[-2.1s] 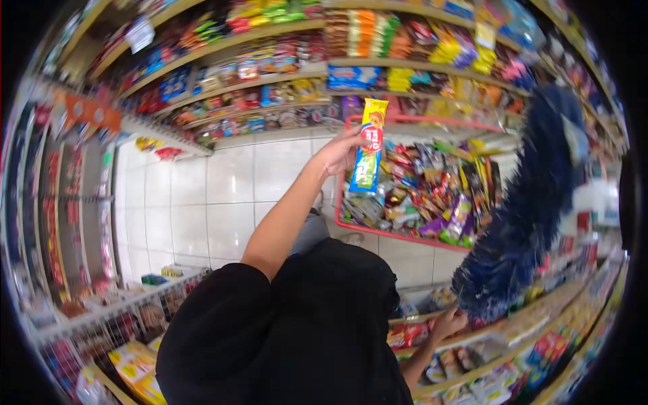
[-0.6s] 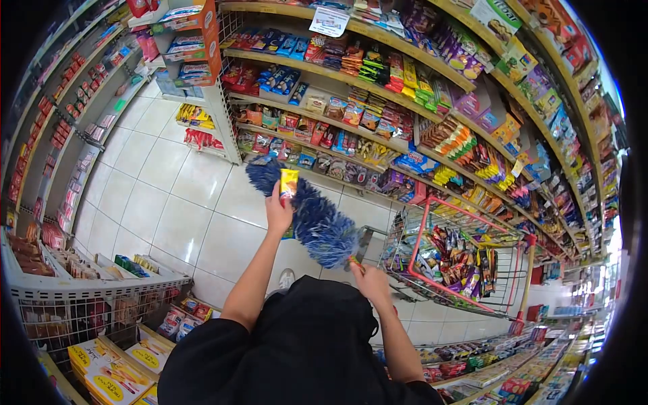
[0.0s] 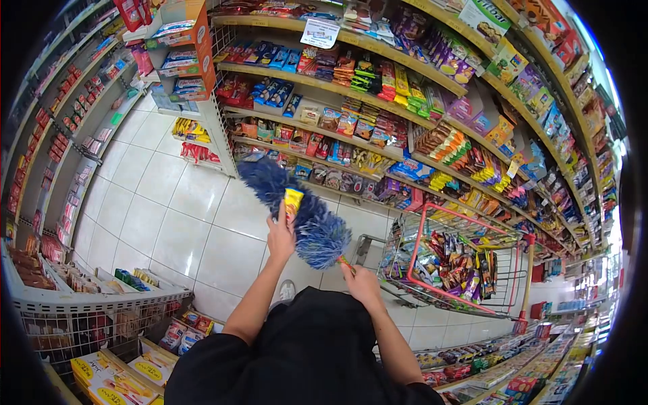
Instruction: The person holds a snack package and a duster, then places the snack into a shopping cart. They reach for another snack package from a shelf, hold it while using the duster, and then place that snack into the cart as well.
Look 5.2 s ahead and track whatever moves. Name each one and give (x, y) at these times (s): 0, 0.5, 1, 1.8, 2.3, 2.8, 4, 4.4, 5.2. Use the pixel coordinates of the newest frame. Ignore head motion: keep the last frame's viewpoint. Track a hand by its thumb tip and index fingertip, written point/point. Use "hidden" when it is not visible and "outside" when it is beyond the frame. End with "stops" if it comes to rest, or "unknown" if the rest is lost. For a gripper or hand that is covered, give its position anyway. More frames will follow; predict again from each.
blue feather duster: (302, 216) (308, 204) (304, 231) (300, 228) (313, 233) (285, 222) (367, 215) (326, 231) (395, 235)
blue and yellow Slai O'lai biscuit pack: (291, 211) (289, 244) (282, 258) (272, 241) (263, 230) (254, 245) (279, 230) (274, 225) (289, 220)
left hand: (292, 219)/(282, 203) (297, 234)/(296, 240) (284, 238)/(295, 244) (266, 234)/(275, 230) (254, 224)/(259, 221) (251, 244)/(246, 242) (271, 229)/(272, 228) (290, 221)/(298, 223) (271, 214)/(278, 214)
right hand: (344, 265)/(352, 275) (352, 262)/(359, 270) (356, 278)/(363, 284) (352, 275)/(360, 282) (352, 275)/(362, 283) (338, 273)/(345, 278) (380, 277)/(379, 284) (365, 280)/(366, 281) (402, 295)/(402, 301)

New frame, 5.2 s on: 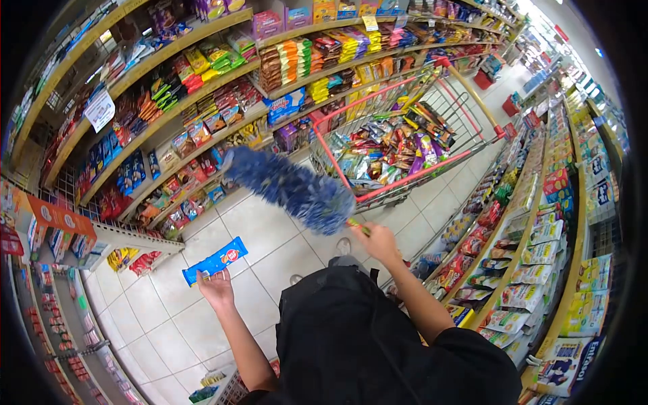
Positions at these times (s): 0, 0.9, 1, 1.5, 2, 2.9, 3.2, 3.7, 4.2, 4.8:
blue feather duster: (294, 190) (380, 125) (387, 123) stops
blue and yellow Slai O'lai biscuit pack: (215, 261) (275, 230) (282, 223) (291, 219) (300, 197) (377, 185) (360, 183) (361, 178) (365, 182) (334, 188)
left hand: (198, 273)/(204, 265) (264, 216)/(276, 209) (272, 208)/(283, 204) (281, 204)/(282, 203) (289, 182)/(292, 183) (363, 208)/(354, 200) (342, 203)/(334, 201) (338, 190)/(336, 188) (346, 189)/(344, 187) (319, 198)/(313, 198)
right hand: (354, 230)/(363, 231) (415, 180)/(420, 183) (417, 174)/(423, 176) (421, 174)/(430, 178) (434, 169)/(443, 163) (397, 177)/(394, 172) (391, 174)/(384, 169) (395, 173)/(389, 170) (392, 181)/(387, 175) (367, 180)/(360, 178)

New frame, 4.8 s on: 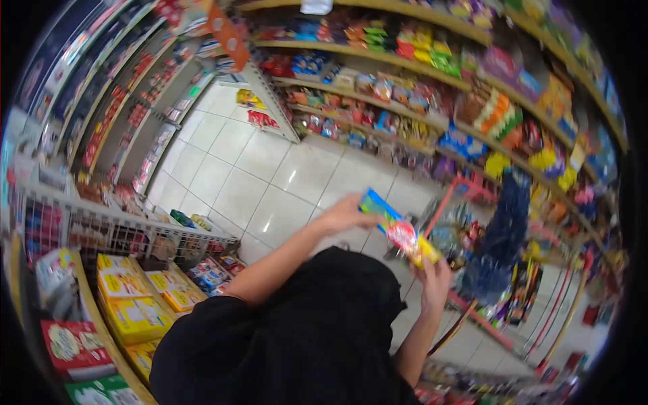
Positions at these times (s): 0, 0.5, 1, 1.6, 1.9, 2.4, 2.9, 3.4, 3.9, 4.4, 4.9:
blue feather duster: (500, 246) (500, 246) (500, 246) (500, 246) (500, 246) (500, 246) (500, 246) (497, 250) (381, 360) (345, 298) (465, 360)
blue and yellow Slai O'lai biscuit pack: (399, 229) (332, 163) (264, 98) (262, 31) (255, 36) stops
gold and red Maxx snack bar: hidden hidden hidden hidden hidden hidden hidden hidden hidden (469, 243) (492, 220)
left hand: (380, 220)/(379, 215) (312, 142)/(314, 140) (225, 104)/(225, 97) (212, 146)/(211, 151) (223, 155)/(222, 161) (228, 208)/(229, 204) (269, 156)/(269, 159) (387, 175)/(387, 174) (464, 249)/(464, 248) (458, 264)/(460, 258) (481, 216)/(481, 219)
right hand: (426, 256)/(426, 249) (356, 194)/(360, 192) (263, 109)/(270, 112) (260, 25)/(272, 30) (254, 32)/(266, 30) (282, 113)/(289, 115) (406, 261)/(407, 262) (455, 315)/(450, 327) (327, 321)/(322, 322) (286, 304)/(277, 304) (371, 343)/(365, 343)

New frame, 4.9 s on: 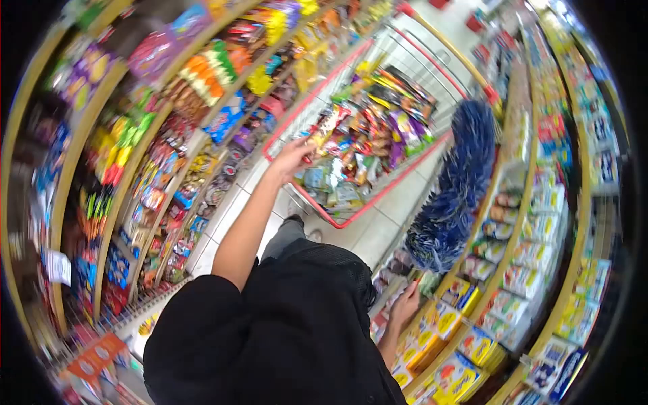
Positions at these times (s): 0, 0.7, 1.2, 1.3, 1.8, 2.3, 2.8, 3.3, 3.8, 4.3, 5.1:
blue feather duster: (458, 192) (227, 211) (204, 236) (202, 263) (197, 265) (195, 265) (214, 280) (209, 264) (213, 255) (216, 230) (305, 130)
gold and red Maxx snack bar: (323, 132) (187, 280) (178, 335) (190, 342) (182, 352) (176, 341) (174, 352) (179, 342) (184, 297) (186, 290) (189, 278)
left hand: (315, 146)/(318, 143) (186, 278)/(192, 274) (183, 332)/(186, 329) (185, 334)/(189, 331) (184, 348)/(185, 345) (185, 337)/(188, 335) (178, 347)/(176, 345) (183, 338)/(180, 339) (192, 295)/(182, 293) (186, 254)/(177, 249) (184, 279)/(186, 279)
right hand: (413, 283)/(411, 283) (296, 260)/(310, 253) (260, 304)/(271, 295) (261, 320)/(272, 310) (251, 334)/(264, 326) (245, 334)/(258, 326) (254, 336)/(270, 328) (262, 330)/(280, 323) (280, 303)/(296, 301) (295, 268)/(311, 266) (361, 195)/(371, 184)

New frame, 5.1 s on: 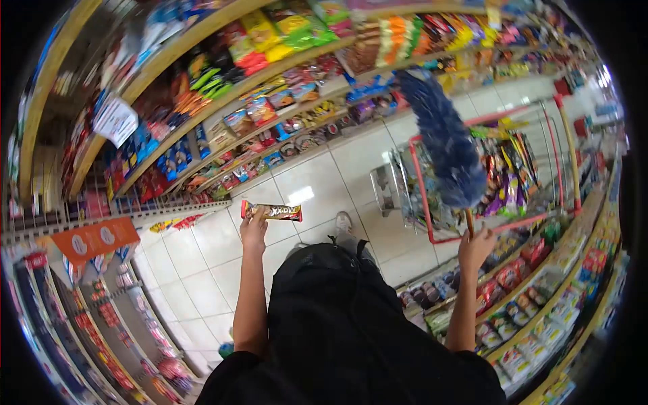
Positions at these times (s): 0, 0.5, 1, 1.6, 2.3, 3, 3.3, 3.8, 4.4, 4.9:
blue feather duster: (448, 144) (445, 140) (445, 140) (445, 140) (445, 140) (494, 292) (392, 311) (469, 287) (392, 143) (239, 251)
gold and red Maxx snack bar: (271, 212) (152, 210) (60, 119) (48, 140) hidden hidden hidden hidden hidden hidden
red wrapped snack bar: hidden hidden hidden hidden hidden hidden hidden (482, 181) (337, 139) (232, 273)
left hand: (263, 209)/(262, 210) (164, 206)/(171, 197) (107, 236)/(113, 234) (142, 194)/(155, 185) (441, 202)/(438, 206) (479, 193)/(479, 183) (491, 199)/(499, 184) (474, 179)/(473, 181) (335, 169)/(332, 150) (228, 273)/(229, 268)
right hand: (473, 229)/(485, 225) (178, 206)/(158, 192) (63, 116)/(60, 102) (90, 210)/(83, 190) (471, 227)/(487, 224) (437, 308)/(433, 310) (343, 324)/(334, 328) (405, 318)/(398, 320) (433, 225)/(437, 231) (315, 271)/(329, 268)

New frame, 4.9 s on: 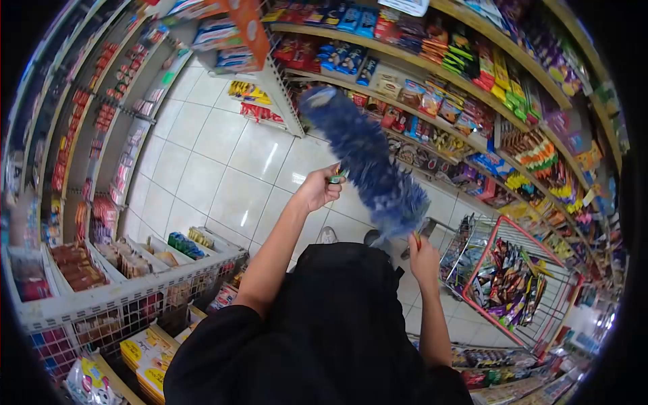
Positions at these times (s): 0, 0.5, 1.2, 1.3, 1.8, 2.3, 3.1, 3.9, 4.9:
blue feather duster: (370, 167) (340, 130) (365, 139) (354, 159) (425, 182) (515, 247) (534, 232) stops
red wrapped snack bar: (338, 176) (296, 164) (295, 153) (293, 154) (378, 165) (418, 169) outside hidden hidden
left hand: (334, 173)/(341, 170) (292, 161)/(305, 163) (304, 147)/(309, 147) (310, 146)/(317, 148) (364, 168)/(366, 166) (414, 179)/(405, 173) (397, 7)/(394, 4) (292, 38)/(295, 39) (425, 115)/(422, 118)
right hand: (413, 237)/(417, 245) (378, 218)/(387, 228) (395, 235)/(400, 242) (396, 238)/(402, 245) (431, 259)/(432, 269) (491, 301)/(487, 308) (419, 8)/outside outside (511, 267)/(521, 276)

